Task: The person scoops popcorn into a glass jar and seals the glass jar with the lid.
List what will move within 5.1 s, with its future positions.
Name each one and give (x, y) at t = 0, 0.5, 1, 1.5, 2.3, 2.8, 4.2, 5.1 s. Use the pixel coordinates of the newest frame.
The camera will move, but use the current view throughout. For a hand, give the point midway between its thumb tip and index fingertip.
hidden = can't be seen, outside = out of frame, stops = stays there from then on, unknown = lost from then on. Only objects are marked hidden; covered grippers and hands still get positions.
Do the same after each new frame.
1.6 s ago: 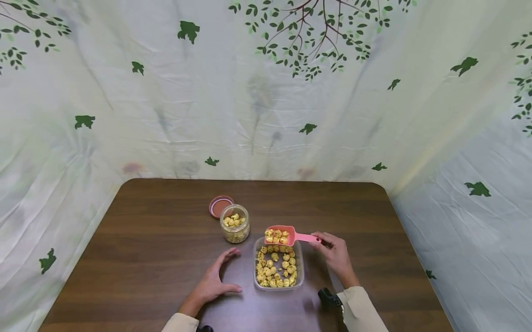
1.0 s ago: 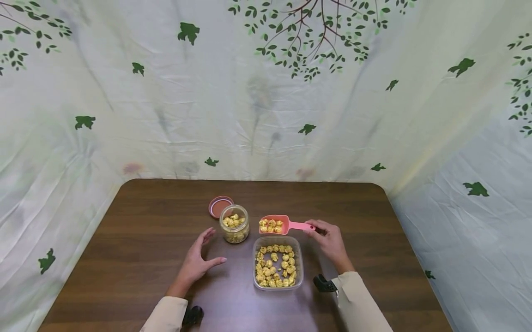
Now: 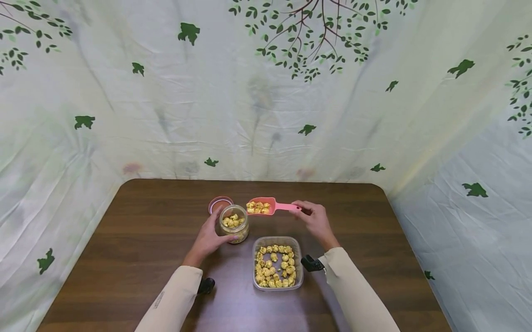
pink plastic scoop: (270, 206) (262, 207) (257, 208) (253, 206) (253, 206) (253, 207) (275, 217) (292, 242)
right hand: (282, 208) (274, 207) (269, 206) (262, 203) (262, 202) (263, 204) (289, 217) (306, 240)

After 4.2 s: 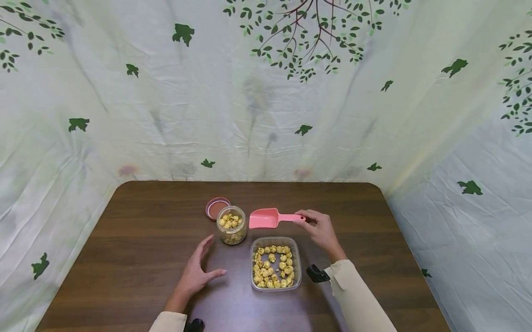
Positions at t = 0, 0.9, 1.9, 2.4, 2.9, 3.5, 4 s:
pink plastic scoop: (273, 218) (290, 243) (290, 258) (292, 261) (288, 266) (286, 268) (283, 269)
left hand: (212, 253) (233, 270) (247, 270) (249, 269) stops
right hand: (286, 218) (303, 241) (300, 252) (300, 256) (298, 261) (295, 264) (292, 266)

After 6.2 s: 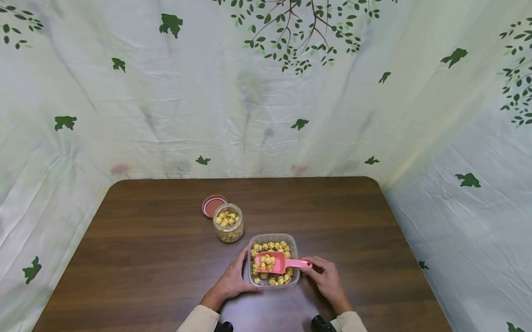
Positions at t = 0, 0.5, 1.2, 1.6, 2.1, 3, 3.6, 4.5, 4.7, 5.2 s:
pink plastic scoop: (280, 263) (282, 261) (284, 257) (284, 251) (283, 238) (279, 216) (268, 203) (255, 207) (253, 207) (248, 205)
right hand: (293, 263) (295, 262) (296, 259) (296, 253) (297, 241) (292, 220) (280, 205) (266, 206) (264, 206) (258, 201)

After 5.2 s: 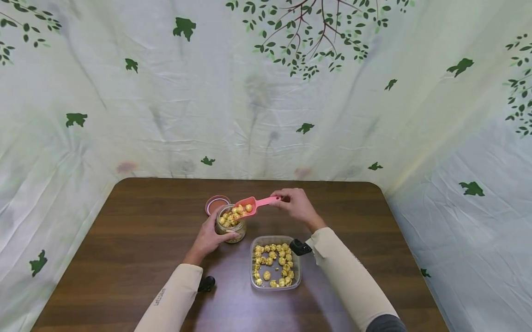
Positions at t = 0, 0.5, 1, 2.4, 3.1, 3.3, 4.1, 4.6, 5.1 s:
pink plastic scoop: (253, 206) (249, 205) (251, 205) (286, 248) (284, 266) (283, 266) (278, 266) stops
right hand: (262, 202) (256, 199) (260, 199) (300, 248) (296, 263) (295, 263) (299, 238) (268, 217) (239, 215)

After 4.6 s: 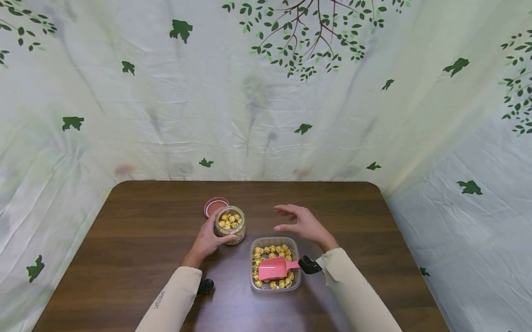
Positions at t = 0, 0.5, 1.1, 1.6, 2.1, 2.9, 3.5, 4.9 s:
round reddish-pink jar lid: (216, 207) (216, 207) (216, 207) (216, 207) (216, 207) (216, 207) (216, 209) (207, 215)
left hand: (223, 222) (223, 222) (223, 222) (223, 222) (222, 222) (201, 205) (204, 209) (198, 214)
right hand: (267, 219) (238, 216) (228, 218) stops

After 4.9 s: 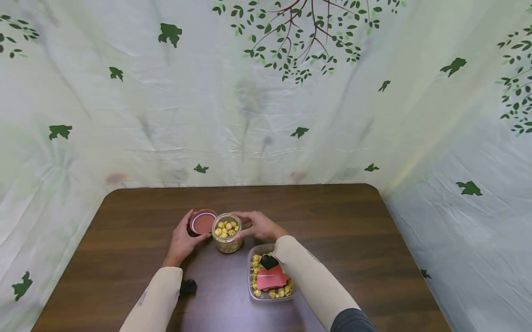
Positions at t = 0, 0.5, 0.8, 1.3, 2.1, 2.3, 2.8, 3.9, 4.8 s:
round reddish-pink jar lid: (203, 222) (196, 225) (194, 226) (194, 228) (201, 222) (209, 220) (217, 221) (227, 225) (228, 226)
left hand: (193, 222) (187, 225) (185, 225) (185, 226) (200, 221) (206, 219) (217, 220) (227, 226) (228, 227)

